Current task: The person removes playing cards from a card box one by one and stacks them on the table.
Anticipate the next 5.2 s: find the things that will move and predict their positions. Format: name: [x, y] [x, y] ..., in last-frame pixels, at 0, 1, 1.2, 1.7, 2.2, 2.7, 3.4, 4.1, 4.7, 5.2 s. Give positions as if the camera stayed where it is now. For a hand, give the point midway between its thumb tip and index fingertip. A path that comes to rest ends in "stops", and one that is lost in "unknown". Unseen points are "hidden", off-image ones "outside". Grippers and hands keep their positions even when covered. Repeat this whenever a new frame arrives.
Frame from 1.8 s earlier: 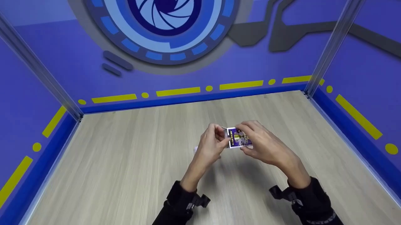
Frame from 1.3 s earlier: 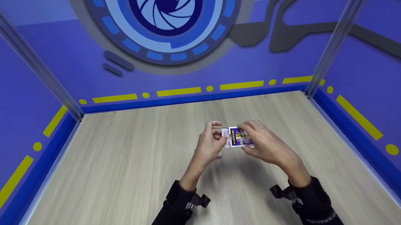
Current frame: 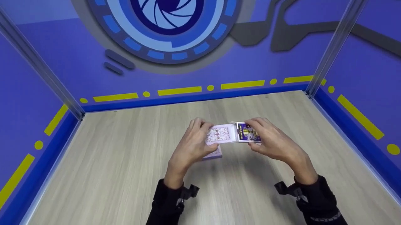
pink-backed playing card: [218, 134] [208, 133] [210, 137] [211, 145] [210, 148] stops
left hand: [217, 137] [208, 136] [210, 140] [212, 147] [210, 151] [209, 153] [211, 140] [230, 136] [230, 137] [225, 133]

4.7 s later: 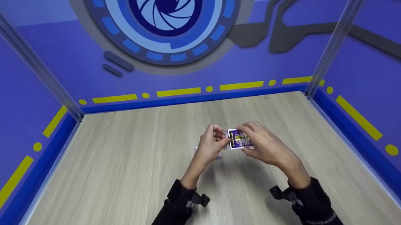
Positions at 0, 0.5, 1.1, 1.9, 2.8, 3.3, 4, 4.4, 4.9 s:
purple card box: [241, 138] [243, 136] [243, 137] [250, 131] stops
pink-backed playing card: [226, 139] [224, 136] [224, 138] [207, 129] [209, 143] [209, 148] [210, 150] stops
left hand: [228, 138] [223, 134] [227, 142] [205, 135] [208, 146] [206, 150] [207, 154] [208, 155] [206, 138]
right hand: [242, 141] [243, 139] [243, 140] [251, 134] stops

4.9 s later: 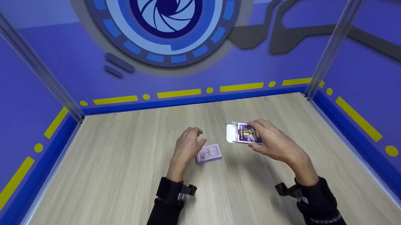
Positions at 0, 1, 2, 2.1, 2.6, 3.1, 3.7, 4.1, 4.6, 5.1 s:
pink-backed playing card: hidden hidden [225, 136] [224, 137] [224, 139] [217, 135] [206, 135] [208, 141] [210, 146] [214, 150]
left hand: [207, 139] [230, 140] [223, 134] [223, 136] [226, 144] [219, 138] [207, 137] [209, 143] [211, 148] [213, 152]

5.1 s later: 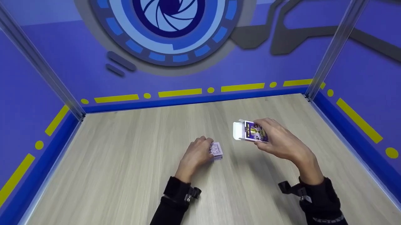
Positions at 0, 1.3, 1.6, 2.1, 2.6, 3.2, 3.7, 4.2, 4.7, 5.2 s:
purple card box: [256, 132] [256, 132] [252, 133] [244, 136] [242, 139] [241, 139] [245, 137] [244, 137] [250, 133] [252, 131]
pink-backed playing card: hidden hidden hidden hidden hidden [226, 140] [224, 137] [225, 138] [215, 132] [206, 135]
left hand: [213, 152] [212, 144] [220, 134] [229, 136] [229, 139] [227, 138] [223, 135] [227, 142] [214, 136] [205, 137]
right hand: [256, 135] [255, 135] [254, 136] [247, 139] [245, 141] [244, 142] [247, 139] [247, 140] [252, 136] [254, 134]

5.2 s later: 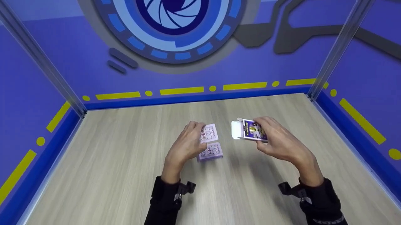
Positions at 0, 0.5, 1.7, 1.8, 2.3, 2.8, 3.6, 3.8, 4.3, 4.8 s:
purple card box: [254, 130] [254, 131] [253, 131] [253, 131] [253, 132] [251, 133] [245, 138] stops
pink-backed playing card: [208, 133] [213, 144] [215, 149] stops
left hand: [207, 136] [212, 148] [211, 155] [211, 155] [212, 155] [223, 133] [232, 139] [231, 139] [226, 130] [231, 142]
right hand: [257, 133] [256, 134] [256, 135] [256, 135] [255, 135] [253, 136] [247, 141] stops

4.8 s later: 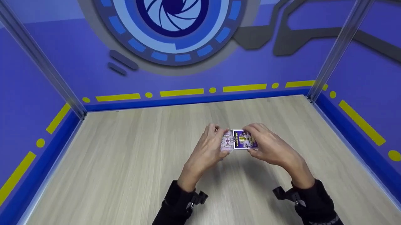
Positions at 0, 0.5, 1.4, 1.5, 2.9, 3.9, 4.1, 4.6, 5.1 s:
purple card box: [246, 139] [251, 135] [257, 129] [257, 130] [255, 133] [254, 132] [253, 133] [247, 137] [244, 140]
pink-backed playing card: [227, 140] [223, 136] [207, 130] [208, 133] [215, 150] [214, 151] [212, 151] hidden hidden
left hand: [231, 143] [223, 139] [208, 134] [209, 136] [213, 155] [213, 153] [211, 139] [230, 137] [230, 139]
right hand: [248, 142] [253, 138] [259, 133] [259, 133] [256, 136] [255, 137] [255, 137] [249, 140] [246, 143]

